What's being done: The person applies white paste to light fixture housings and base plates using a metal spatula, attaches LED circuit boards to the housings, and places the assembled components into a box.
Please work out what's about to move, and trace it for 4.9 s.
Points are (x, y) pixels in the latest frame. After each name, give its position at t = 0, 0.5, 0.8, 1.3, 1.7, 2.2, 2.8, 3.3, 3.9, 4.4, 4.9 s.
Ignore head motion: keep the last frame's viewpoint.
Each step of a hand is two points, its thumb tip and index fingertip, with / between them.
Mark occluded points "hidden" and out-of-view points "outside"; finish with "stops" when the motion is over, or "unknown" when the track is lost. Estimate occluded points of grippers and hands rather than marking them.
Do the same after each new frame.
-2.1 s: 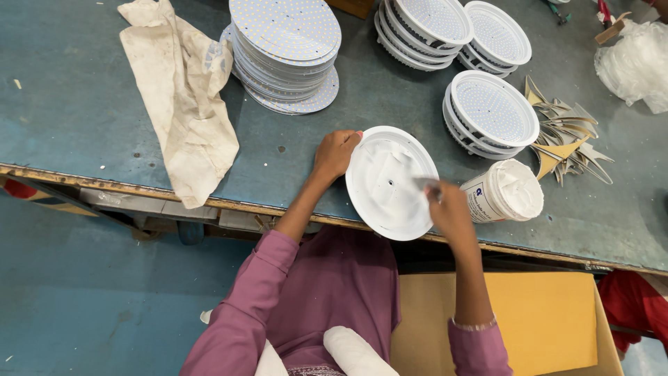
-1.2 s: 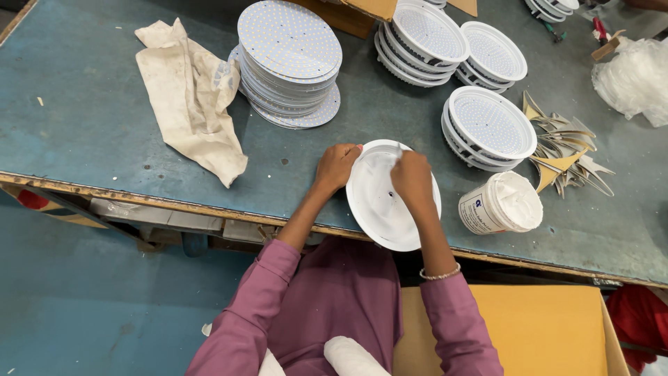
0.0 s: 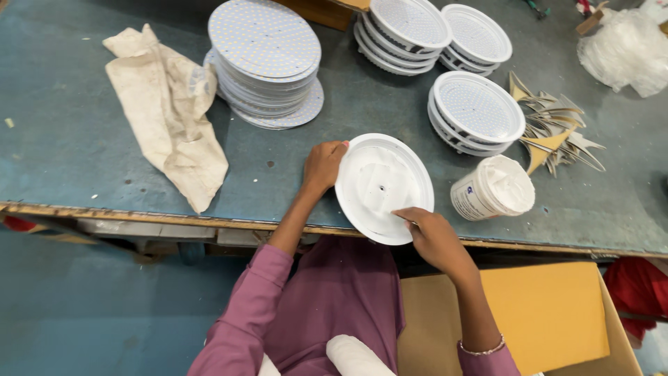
metal spatula: (409, 221) (396, 221) (388, 221) (375, 220) (365, 211) (418, 212) (405, 176) (453, 210) (457, 212) (468, 198) (471, 211)
round white housing with paste: (383, 189) (389, 193) (396, 194) (392, 191) (391, 193) (390, 194) (391, 193) (402, 191) stops
round LED circuit board: (264, 39) (264, 39) (264, 39) (264, 39) (264, 39) (264, 39) (264, 39) (268, 39) (282, 22) (354, 168) (382, 241)
left hand: (344, 143)/(343, 153) (339, 150)/(335, 162) (345, 149)/(340, 159) (345, 147)/(336, 163) (344, 148)/(336, 164) (345, 149)/(337, 165) (341, 143)/(333, 157) (294, 71)/(248, 25) (288, 43)/(264, 39) (316, 119)/(308, 155) (335, 198)/(352, 205)
right hand: (410, 223)/(398, 210) (408, 232)/(401, 215) (388, 208)/(383, 204) (384, 221)/(371, 211) (374, 216)/(358, 205) (425, 219)/(416, 207) (402, 179)/(402, 179) (455, 212)/(454, 201) (461, 214)/(460, 202) (481, 215)/(469, 200) (483, 227)/(469, 208)

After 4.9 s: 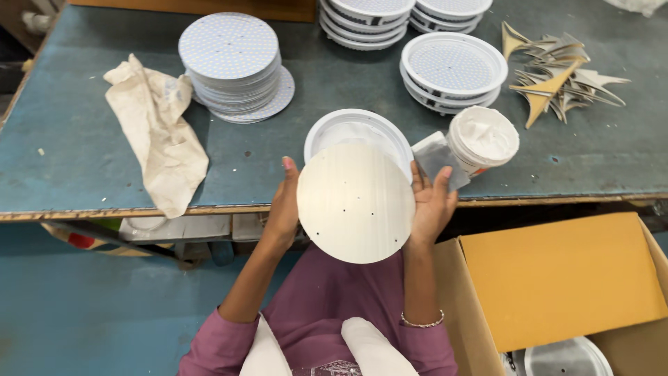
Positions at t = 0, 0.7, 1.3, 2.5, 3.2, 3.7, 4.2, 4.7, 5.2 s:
metal spatula: (440, 160) (437, 168) (437, 172) (421, 177) (419, 177) (461, 164) (493, 123) (480, 142) (524, 107)
round LED circuit board: (356, 203) (345, 217) (355, 222) (350, 226) (350, 224) (338, 205) (322, 206) (309, 203) (369, 189)
left hand: (288, 162)/(321, 172) (284, 203)/(332, 191) (297, 206)/(336, 188) (299, 202)/(331, 186) (291, 207)/(332, 189) (283, 181)/(318, 163) (267, 200)/(298, 182) (253, 197)/(283, 181) (315, 168)/(359, 159)
right hand: (449, 173)/(443, 159) (444, 177)/(427, 166) (449, 179)/(429, 169) (432, 181)/(414, 178) (430, 181)/(412, 180) (478, 169)/(467, 162) (500, 127)/(493, 116) (482, 137)/(469, 132) (526, 107)/(520, 99)

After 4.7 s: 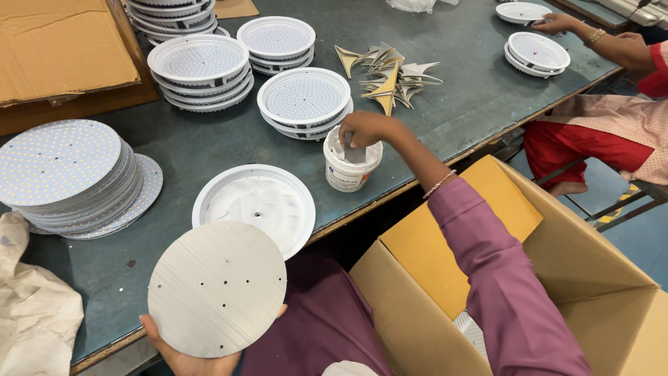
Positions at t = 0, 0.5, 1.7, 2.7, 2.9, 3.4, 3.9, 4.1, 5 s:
metal spatula: (355, 151) (371, 114) (269, 255) (299, 247) (287, 257) (335, 267) (324, 248) (336, 269) (298, 221)
round LED circuit board: (217, 288) (269, 247) (289, 230) (298, 261) (300, 264) (295, 259) (288, 266) (285, 266) (290, 253)
left hand: (143, 322)/(179, 278) (201, 256)/(249, 221) (231, 236)/(275, 212) (250, 251)/(301, 233) (249, 253)/(298, 233) (236, 250)/(292, 227) (228, 257)/(283, 231) (222, 256)/(278, 229) (261, 264)/(299, 247)
right hand: (355, 147)/(343, 146) (372, 114)/(365, 108) (305, 288)/(268, 265) (306, 252)/(281, 242) (306, 259)/(275, 246) (336, 271)/(313, 258) (342, 253)/(317, 236) (353, 271)/(325, 255) (292, 226)/(294, 222)

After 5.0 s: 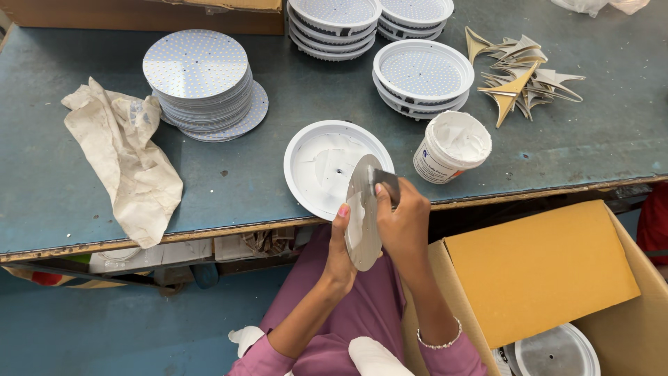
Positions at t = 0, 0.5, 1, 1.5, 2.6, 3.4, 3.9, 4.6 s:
metal spatula: (385, 184) (398, 204) (370, 230) (383, 175) (349, 210) (370, 212) (353, 242) (354, 223)
round LED circuit board: (364, 212) (360, 211) (361, 209) (362, 212) (330, 187) (335, 187) (335, 189) (319, 193)
left hand: (339, 210)/(371, 211) (329, 207)/(368, 202) (329, 207)/(362, 200) (334, 209)/(371, 206) (295, 201)/(324, 178) (302, 201)/(331, 179) (308, 208)/(339, 187) (277, 204)/(309, 175)
right hand: (379, 186)/(381, 184) (386, 210)/(387, 203) (367, 228)/(369, 217) (380, 177)/(380, 176) (353, 227)/(354, 206) (365, 216)/(364, 202) (352, 244)/(347, 227) (360, 226)/(348, 209)

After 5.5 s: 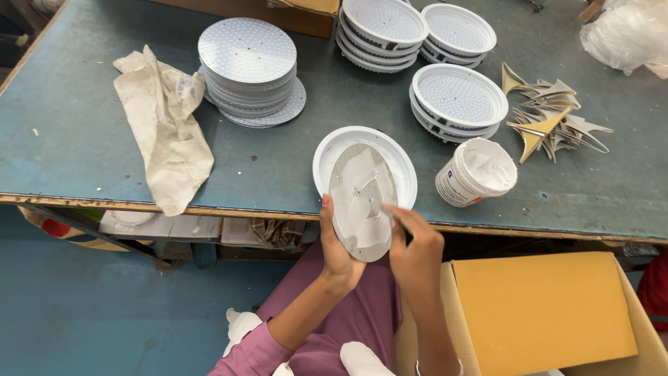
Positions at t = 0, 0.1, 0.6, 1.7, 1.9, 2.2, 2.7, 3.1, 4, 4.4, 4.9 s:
metal spatula: (397, 220) (381, 212) (392, 206) (348, 228) (390, 239) (385, 234) (360, 250) (395, 248) (539, 259) (541, 247) (532, 183)
round LED circuit board: (362, 202) (364, 203) (371, 211) (363, 211) (355, 211) (353, 202) (343, 192) (343, 175) (380, 176) (380, 180) (375, 177)
left hand: (322, 199)/(358, 185) (322, 199)/(358, 184) (329, 202)/(367, 189) (321, 202)/(357, 198) (309, 194)/(351, 183) (300, 181)/(349, 171) (290, 175)/(336, 159) (280, 159)/(322, 142) (388, 225)/(388, 181) (379, 219)/(375, 171) (342, 217)/(335, 204)
right hand: (391, 227)/(383, 209) (392, 222)/(383, 204) (396, 212)/(387, 195) (354, 245)/(350, 210) (381, 236)/(374, 214) (386, 238)/(377, 219) (377, 271)/(359, 244) (417, 266)/(401, 237) (537, 263)/(540, 250) (541, 252)/(544, 242) (534, 187)/(534, 186)

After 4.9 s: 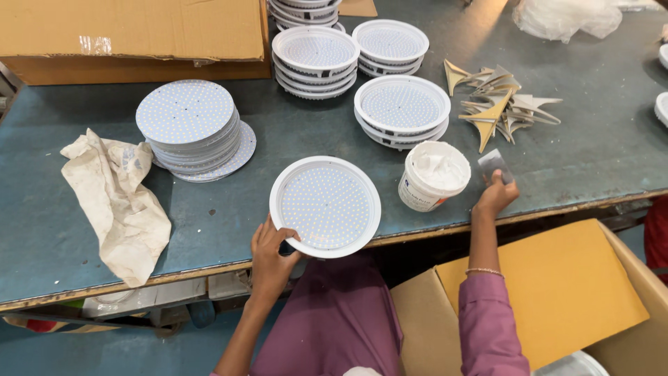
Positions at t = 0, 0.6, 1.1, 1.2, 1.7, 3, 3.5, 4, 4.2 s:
metal spatula: (495, 168) (494, 164) (494, 168) (495, 168) (512, 189) hidden hidden (226, 226) (256, 209)
round white housing with paste: (325, 207) (346, 29) (332, 32) (332, 36) (384, 43) hidden hidden hidden hidden
round LED circuit board: (325, 205) (348, 28) (333, 30) (333, 34) (385, 42) hidden hidden hidden hidden
round white housing with gray center: (572, 367) (572, 367) (572, 367) (572, 367) (572, 367) outside outside outside (458, 281)
left hand: (306, 249)/(296, 238) (333, 64)/(316, 57) (342, 55)/(326, 45) (341, 61)/(322, 40) (370, 180)/(367, 164) unknown
right hand: (498, 171)/(498, 170) (500, 164)/(497, 162) (498, 169)/(496, 166) (498, 169)/(497, 166) (520, 204)/(514, 190) outside outside outside (543, 314)/(542, 294)

